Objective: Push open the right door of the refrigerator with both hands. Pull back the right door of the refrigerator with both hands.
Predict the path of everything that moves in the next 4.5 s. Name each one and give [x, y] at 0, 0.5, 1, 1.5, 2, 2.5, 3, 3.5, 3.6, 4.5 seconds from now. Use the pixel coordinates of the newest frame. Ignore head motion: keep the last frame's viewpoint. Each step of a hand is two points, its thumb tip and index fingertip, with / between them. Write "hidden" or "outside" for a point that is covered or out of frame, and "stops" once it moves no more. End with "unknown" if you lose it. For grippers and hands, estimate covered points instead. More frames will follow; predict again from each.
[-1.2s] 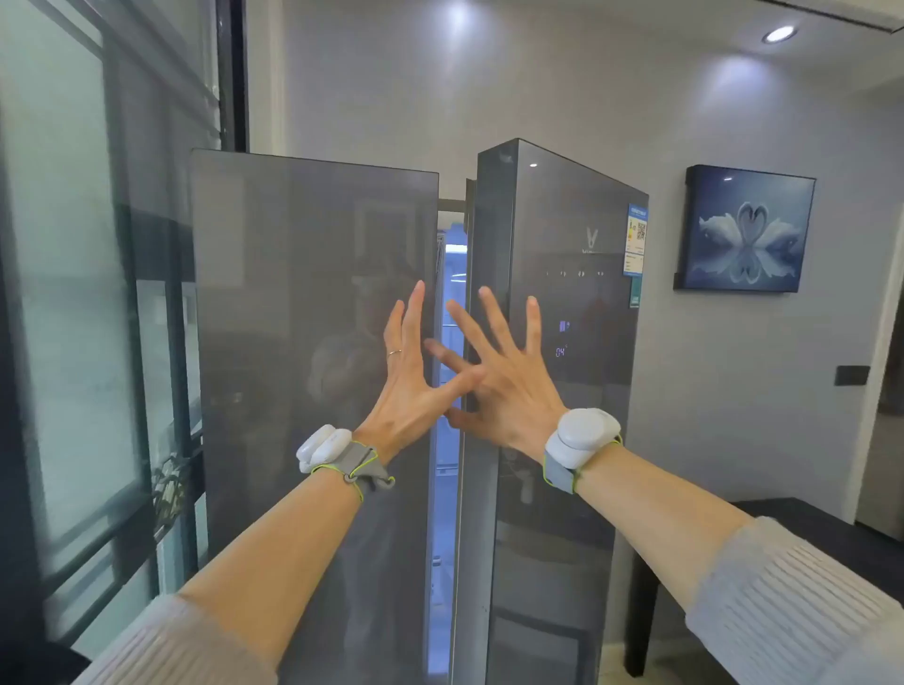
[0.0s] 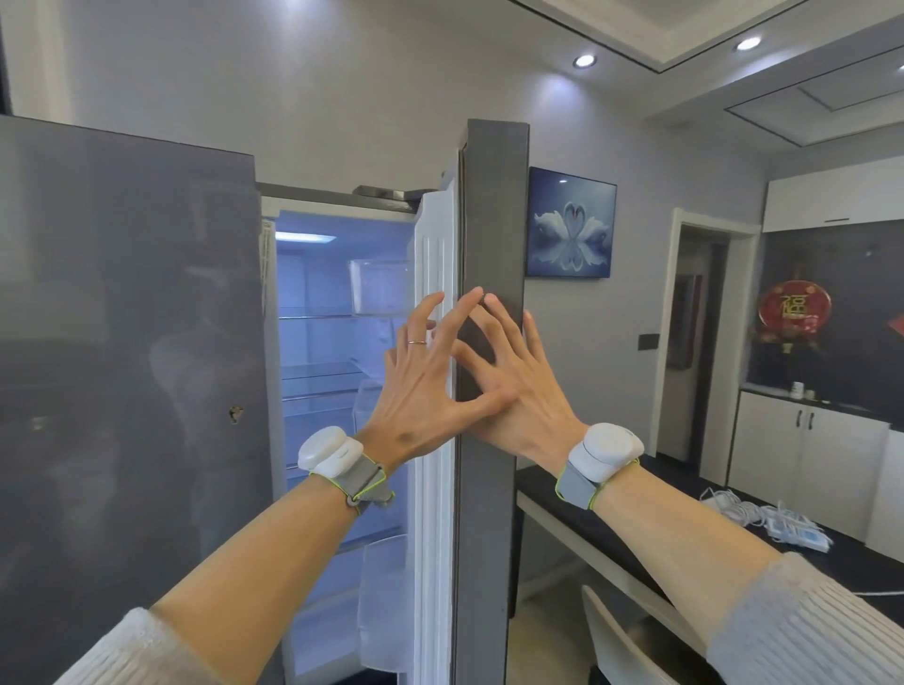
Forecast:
grey refrigerator door with display: [480, 410] [497, 408] [501, 405] [499, 403] [466, 402] [402, 407] [379, 397] [369, 382] [365, 379] [359, 370]
left hand: [514, 393]/[478, 292] [542, 384]/[507, 296] [487, 324]/[478, 268] [478, 328]/[468, 269] [433, 324]/[423, 265] [358, 326]/[343, 266] [323, 353]/[288, 275] [295, 357]/[263, 281] [292, 355]/[260, 283] [254, 348]/[220, 288]
right hand: [454, 400]/[437, 328] [481, 405]/[478, 330] [494, 374]/[497, 307] [482, 383]/[488, 311] [430, 390]/[432, 319] [349, 396]/[344, 324] [283, 412]/[273, 338] [262, 405]/[246, 339] [259, 401]/[242, 336] [233, 382]/[228, 327]

